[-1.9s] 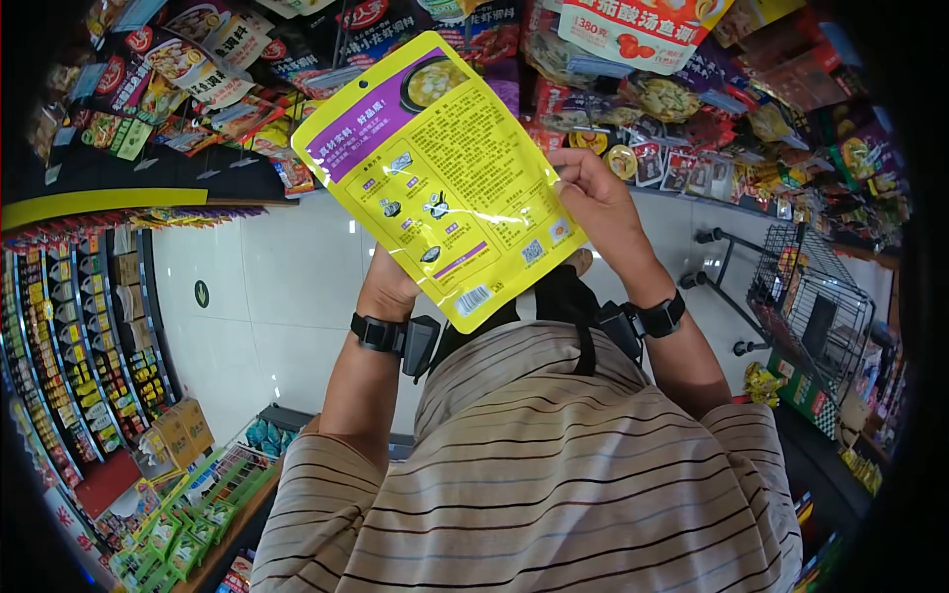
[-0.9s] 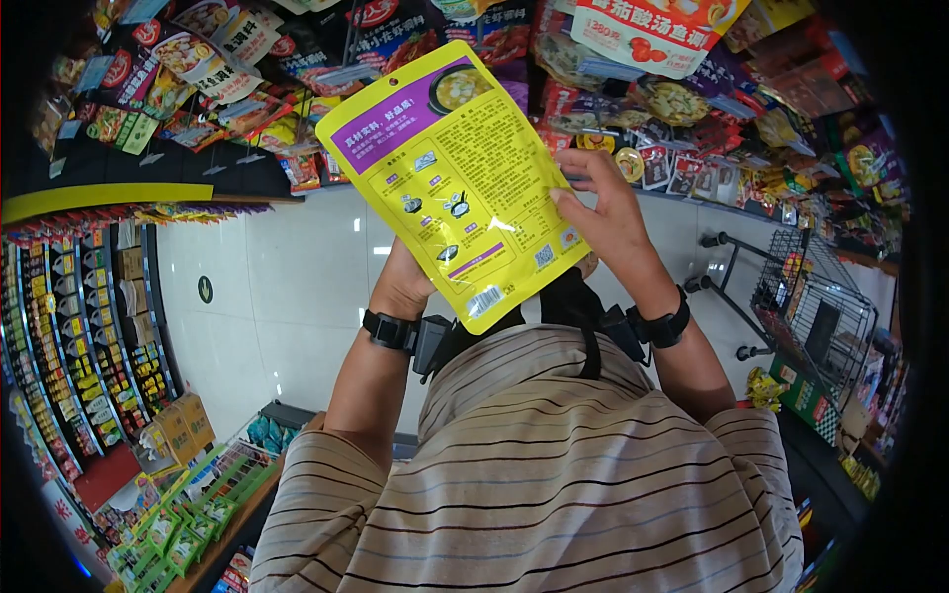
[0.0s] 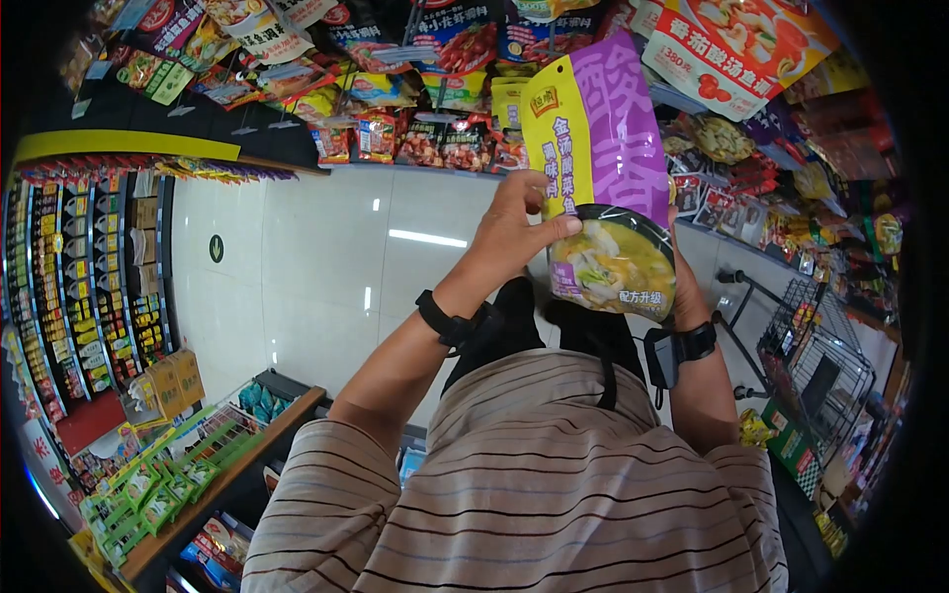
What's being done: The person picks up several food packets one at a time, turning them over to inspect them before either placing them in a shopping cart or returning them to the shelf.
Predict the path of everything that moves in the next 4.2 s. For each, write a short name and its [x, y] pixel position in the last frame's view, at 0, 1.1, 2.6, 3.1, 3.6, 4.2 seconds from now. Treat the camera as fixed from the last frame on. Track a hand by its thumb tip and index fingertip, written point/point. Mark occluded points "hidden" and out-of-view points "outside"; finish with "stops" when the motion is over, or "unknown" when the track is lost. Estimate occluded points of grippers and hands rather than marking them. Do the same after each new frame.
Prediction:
yellow and purple seasoning pouch: [602, 181] [562, 198] [528, 123] [531, 116] [534, 104] [528, 96]
left hand: [566, 218]/[545, 178] [521, 203]/[521, 213] [500, 131]/[502, 135] [498, 128]/[497, 132] [506, 103]/[504, 108] [495, 97]/[500, 91]
right hand: [660, 204]/[598, 219] [580, 204]/[571, 205] [558, 134]/[556, 137] [564, 125]/[563, 127] [564, 108]/[564, 113] [568, 85]/[568, 87]

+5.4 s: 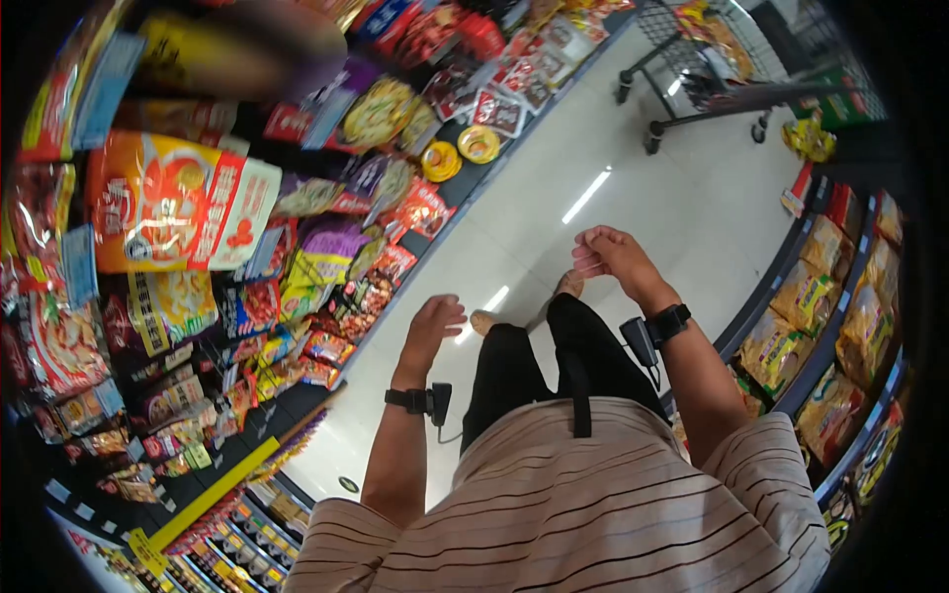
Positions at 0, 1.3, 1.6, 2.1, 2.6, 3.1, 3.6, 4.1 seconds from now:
red and purple fish seasoning pouch: hidden [774, 84] [774, 84] [774, 84] [761, 73] [760, 73] [773, 53] hidden
left hand: [451, 300]/[457, 300] [705, 5]/[700, 15] outside outside outside outside/[725, 3] outside/[740, 2] unknown
right hand: [591, 233]/[581, 244] [785, 74]/[774, 75] [793, 43]/[786, 46] [785, 12]/[787, 16] [778, 85]/[770, 78] [781, 80]/[766, 69] [791, 45]/[791, 50] unknown

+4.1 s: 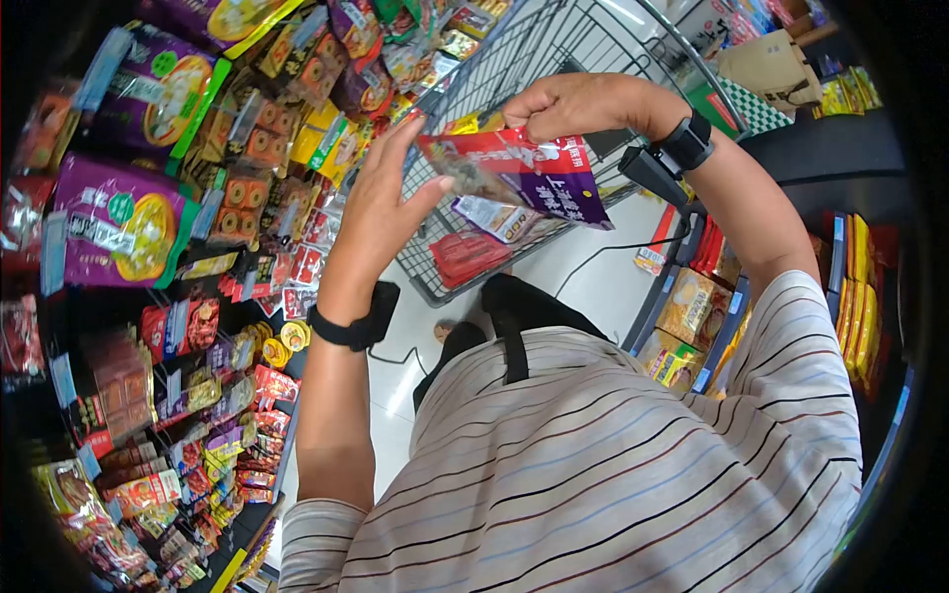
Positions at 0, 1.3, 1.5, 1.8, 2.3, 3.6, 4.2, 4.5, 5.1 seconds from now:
red and purple fish seasoning pouch: [516, 175] [287, 321] [291, 336] [293, 357] [284, 371] [310, 366] [357, 368] [364, 361] [377, 335]
left hand: [445, 179]/[418, 123] [244, 390]/[243, 363] [250, 404]/[241, 373] [235, 411]/[225, 376] [217, 419]/[211, 385] [292, 435]/[287, 403] [343, 445]/[339, 406] [356, 441]/[351, 401] [371, 416]/[363, 380]
right hand: [530, 138]/[533, 147] [338, 382]/[328, 340] [340, 393]/[331, 353] [345, 410]/[336, 369] [333, 417]/[329, 380] [390, 379]/[359, 361] [444, 377]/[409, 351] [453, 366]/[419, 340] [473, 340]/[438, 315]

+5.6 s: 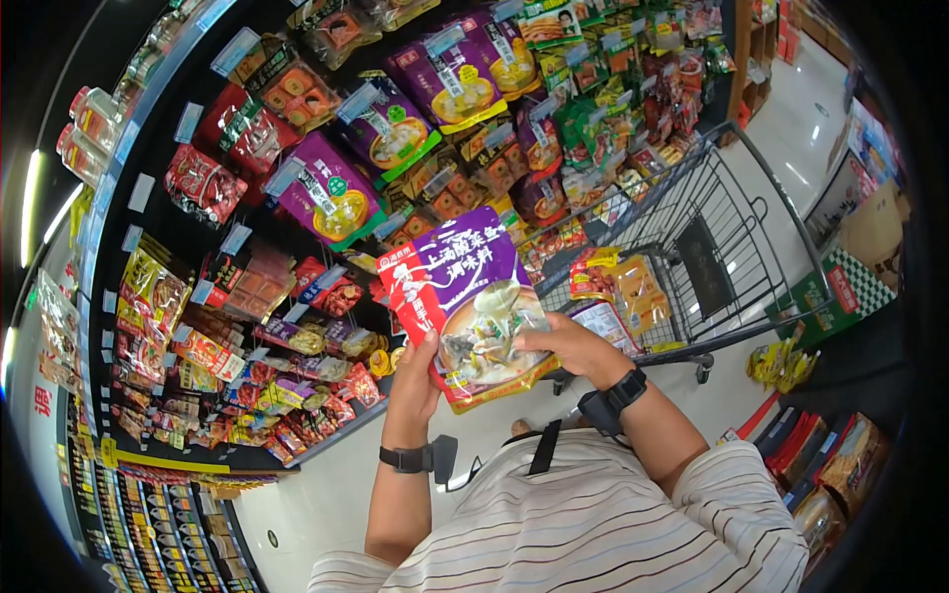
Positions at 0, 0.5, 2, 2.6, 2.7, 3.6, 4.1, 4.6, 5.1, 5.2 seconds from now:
red and purple fish seasoning pouch: [469, 308] [489, 297] [513, 284] [483, 293] [466, 300] [308, 371] [315, 420] [319, 420] [314, 422] [312, 424]
left hand: [430, 332]/[439, 317] [462, 324]/[463, 307] [481, 319]/[484, 297] [452, 328]/[453, 306] [437, 336]/[439, 314] [293, 398]/[297, 382] [304, 437]/[308, 426] stops
right hand: [518, 341]/[507, 328] [541, 327]/[530, 310] [562, 326]/[551, 306] [533, 325]/[526, 306] [519, 327]/[510, 310] [337, 388]/[344, 372] [328, 427]/[334, 421] [332, 429]/[339, 423] [329, 431]/[336, 427] [325, 433]/[332, 429]

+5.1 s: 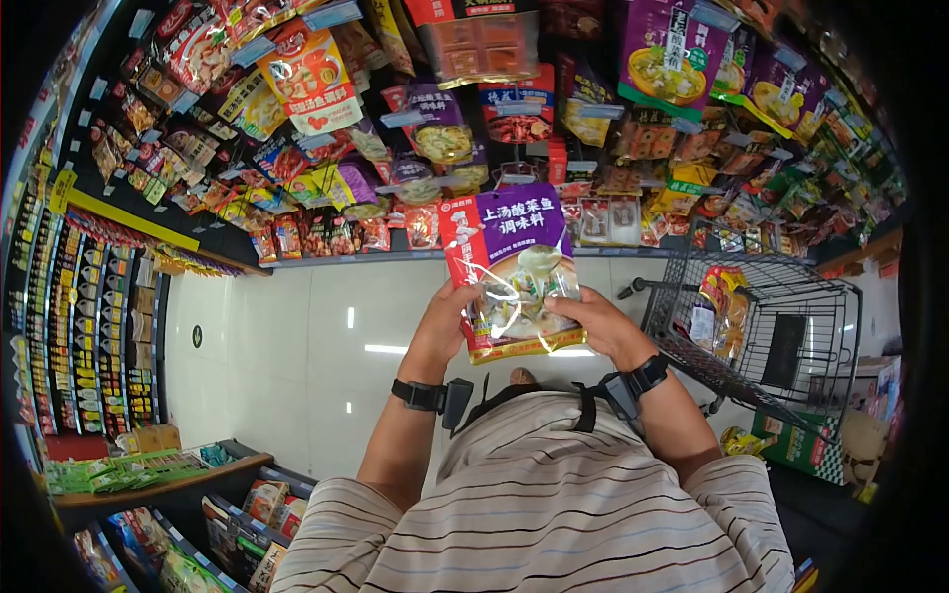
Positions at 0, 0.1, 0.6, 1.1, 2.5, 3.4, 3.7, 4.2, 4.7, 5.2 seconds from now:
red and purple fish seasoning pouch: [512, 271] [503, 271] [488, 276] [513, 290] [500, 299] [510, 301] [514, 302] [517, 305] [494, 303] [393, 272]
left hand: [476, 288]/[484, 271] [468, 289]/[474, 272] [452, 291]/[461, 278] [480, 298]/[488, 289] [467, 312]/[476, 301] [478, 314]/[490, 310] [483, 315]/[495, 311] [479, 319]/[493, 314] [454, 313]/[474, 308] [357, 267]/[377, 270]
right hand: [549, 300]/[540, 294] [540, 299]/[532, 293] [523, 301]/[516, 293] [546, 312]/[539, 304] [537, 318]/[528, 309] [550, 317]/[536, 307] [555, 315]/[542, 311] [565, 319]/[546, 313] [534, 305]/[519, 303] [417, 279]/[419, 276]

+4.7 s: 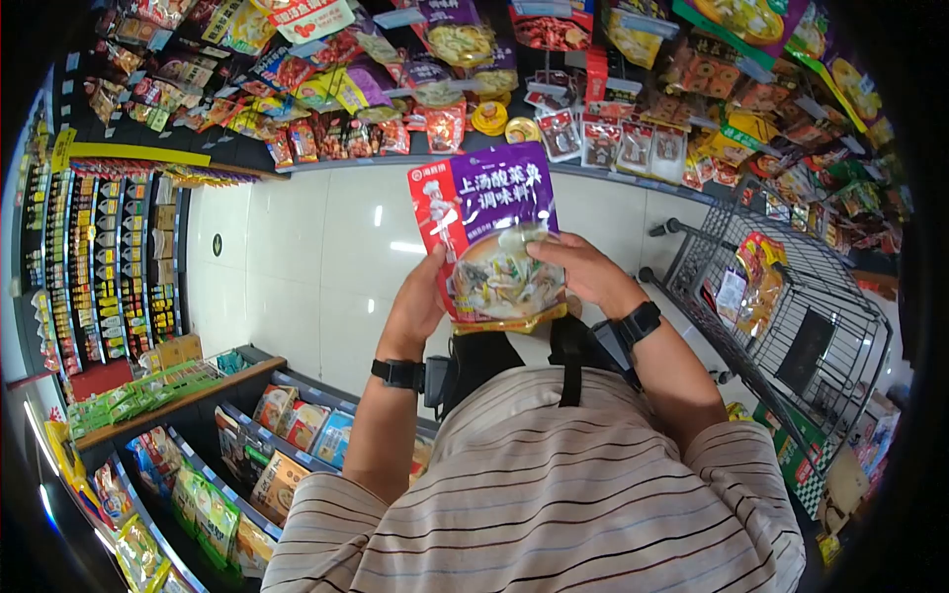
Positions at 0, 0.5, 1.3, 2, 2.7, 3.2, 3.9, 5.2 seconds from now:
red and purple fish seasoning pouch: [488, 237] [384, 190] [395, 167] [416, 156] [408, 149] [408, 148] [415, 149] [394, 139]
left hand: [439, 246]/[466, 239] [343, 184]/[367, 186] [364, 156]/[382, 160] [385, 145]/[405, 151] [378, 142]/[397, 147] [379, 139]/[397, 146] [389, 139]/[405, 142] [387, 153]/[403, 154]
right hand: [533, 247]/[519, 240] [409, 199]/[414, 194] [411, 172]/[417, 173] [434, 157]/[435, 162] [425, 148]/[425, 151] [424, 147]/[432, 154] [431, 146]/[434, 151] [372, 170]/[379, 154]

